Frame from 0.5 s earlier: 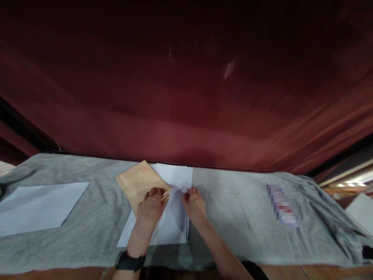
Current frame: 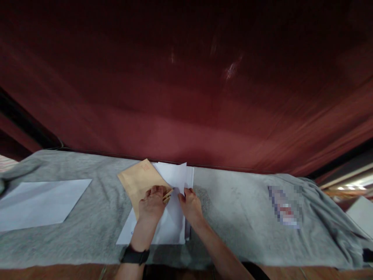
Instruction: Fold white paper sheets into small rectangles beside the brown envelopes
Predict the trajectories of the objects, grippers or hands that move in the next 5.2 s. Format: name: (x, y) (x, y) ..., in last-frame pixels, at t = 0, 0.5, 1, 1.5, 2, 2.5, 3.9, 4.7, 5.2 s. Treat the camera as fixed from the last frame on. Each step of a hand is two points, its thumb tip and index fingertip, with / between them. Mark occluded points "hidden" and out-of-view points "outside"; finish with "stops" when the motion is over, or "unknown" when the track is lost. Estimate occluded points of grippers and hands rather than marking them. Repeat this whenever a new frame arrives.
white paper sheet with blue drawing: (172, 202) (212, 200) (222, 201) stops
right hand: (182, 197)/(180, 198) (227, 197)/(226, 201) (239, 200)/(237, 194) (219, 212)/(221, 197) (239, 211)/(241, 199) (215, 183)/(212, 177) (232, 218)/(233, 201) (226, 222)/(224, 205) (233, 214)/(236, 199)

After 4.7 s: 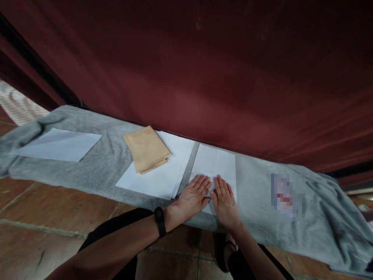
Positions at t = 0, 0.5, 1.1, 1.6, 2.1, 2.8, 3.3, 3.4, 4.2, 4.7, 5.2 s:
left hand: (210, 199)/(211, 184) (201, 180)/(197, 166) (209, 168)/(213, 158) (208, 160)/(207, 150) (207, 161)/(205, 152) (205, 184)/(210, 171) (202, 184)/(198, 169) (201, 181)/(197, 167) (207, 191)/(208, 175) (205, 181)/(204, 167) (209, 165)/(215, 156)
right hand: (212, 194)/(214, 179) (222, 189)/(230, 177) (215, 167)/(217, 160) (226, 163)/(228, 157) (220, 163)/(224, 156) (212, 185)/(215, 173) (224, 191)/(231, 179) (227, 189)/(233, 178) (217, 194)/(223, 180) (226, 187)/(231, 178) (213, 159)/(212, 153)

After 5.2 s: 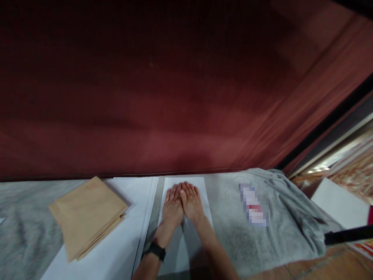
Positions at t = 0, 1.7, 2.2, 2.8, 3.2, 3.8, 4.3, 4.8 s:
white paper sheet with blue drawing: (185, 218) (185, 218) (184, 213) (176, 217) (187, 202) (188, 214) stops
left hand: (181, 201)/(185, 187) (175, 243)/(177, 222) (162, 205)/(158, 200) (165, 207)/(164, 201) (167, 198)/(164, 200) (165, 217)/(169, 210) (169, 224)/(166, 225) (168, 210)/(166, 202)
right hand: (183, 193)/(181, 185) (202, 231)/(207, 212) (208, 206)/(206, 199) (201, 203)/(201, 206) (208, 189)/(210, 195) (217, 208)/(212, 205) (213, 216)/(215, 224) (211, 206)/(208, 201)

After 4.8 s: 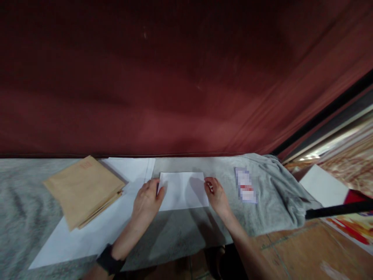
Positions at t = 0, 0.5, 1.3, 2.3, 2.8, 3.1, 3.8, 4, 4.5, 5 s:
left hand: (164, 189)/(162, 182) (180, 192)/(183, 178) (168, 189)/(163, 176) (178, 196)/(175, 182) (175, 197)/(168, 183) (181, 201)/(179, 185) (186, 203)/(187, 187) (182, 196)/(180, 182) (171, 189)/(166, 177) (185, 202)/(188, 187)
right hand: (205, 185)/(202, 181) (181, 189)/(182, 177) (197, 185)/(203, 175) (189, 194)/(194, 180) (198, 194)/(203, 181) (198, 192)/(201, 179) (186, 190)/(187, 179) (188, 189)/(190, 177) (195, 187)/(201, 176) (186, 194)/(186, 182)

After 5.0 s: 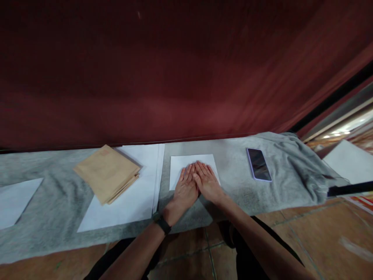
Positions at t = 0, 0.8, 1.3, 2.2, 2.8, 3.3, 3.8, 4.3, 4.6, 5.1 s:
left hand: (196, 182)/(198, 169) (179, 174)/(174, 163) (178, 170)/(172, 159) (178, 176)/(172, 157) (192, 179)/(195, 165) (198, 189)/(196, 172) (194, 190)/(195, 173) (196, 181)/(198, 168) (190, 179)/(191, 167) (187, 176)/(183, 164)
right hand: (196, 175)/(195, 164) (205, 174)/(211, 162) (187, 192)/(190, 173) (214, 173)/(213, 167) (193, 170)/(190, 162) (211, 163)/(209, 157) (215, 172)/(213, 171) (198, 173)/(194, 165) (193, 173)/(193, 164) (199, 172)/(205, 161)

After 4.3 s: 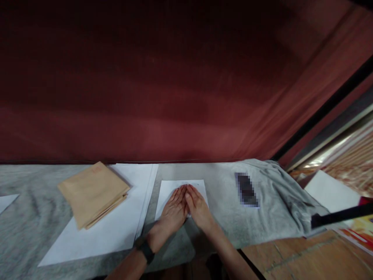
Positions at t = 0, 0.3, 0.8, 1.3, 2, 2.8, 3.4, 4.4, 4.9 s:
white paper sheet with blue drawing: (182, 198) (182, 198) (182, 198) (182, 198) (182, 198) (182, 198) (182, 198) (182, 205) (183, 188)
left hand: (187, 205)/(190, 191) (181, 203)/(183, 189) (178, 199)/(175, 186) (179, 200)/(173, 187) (173, 196)/(171, 184) (182, 195)/(181, 184) (182, 199)/(183, 186) (169, 191)/(170, 190) (174, 202)/(174, 194)
right hand: (189, 195)/(186, 187) (185, 196)/(185, 186) (191, 195)/(197, 183) (195, 196)/(202, 185) (191, 194)/(194, 182) (191, 200)/(193, 187) (193, 199)/(195, 186) (205, 198)/(201, 187) (202, 208)/(192, 190)

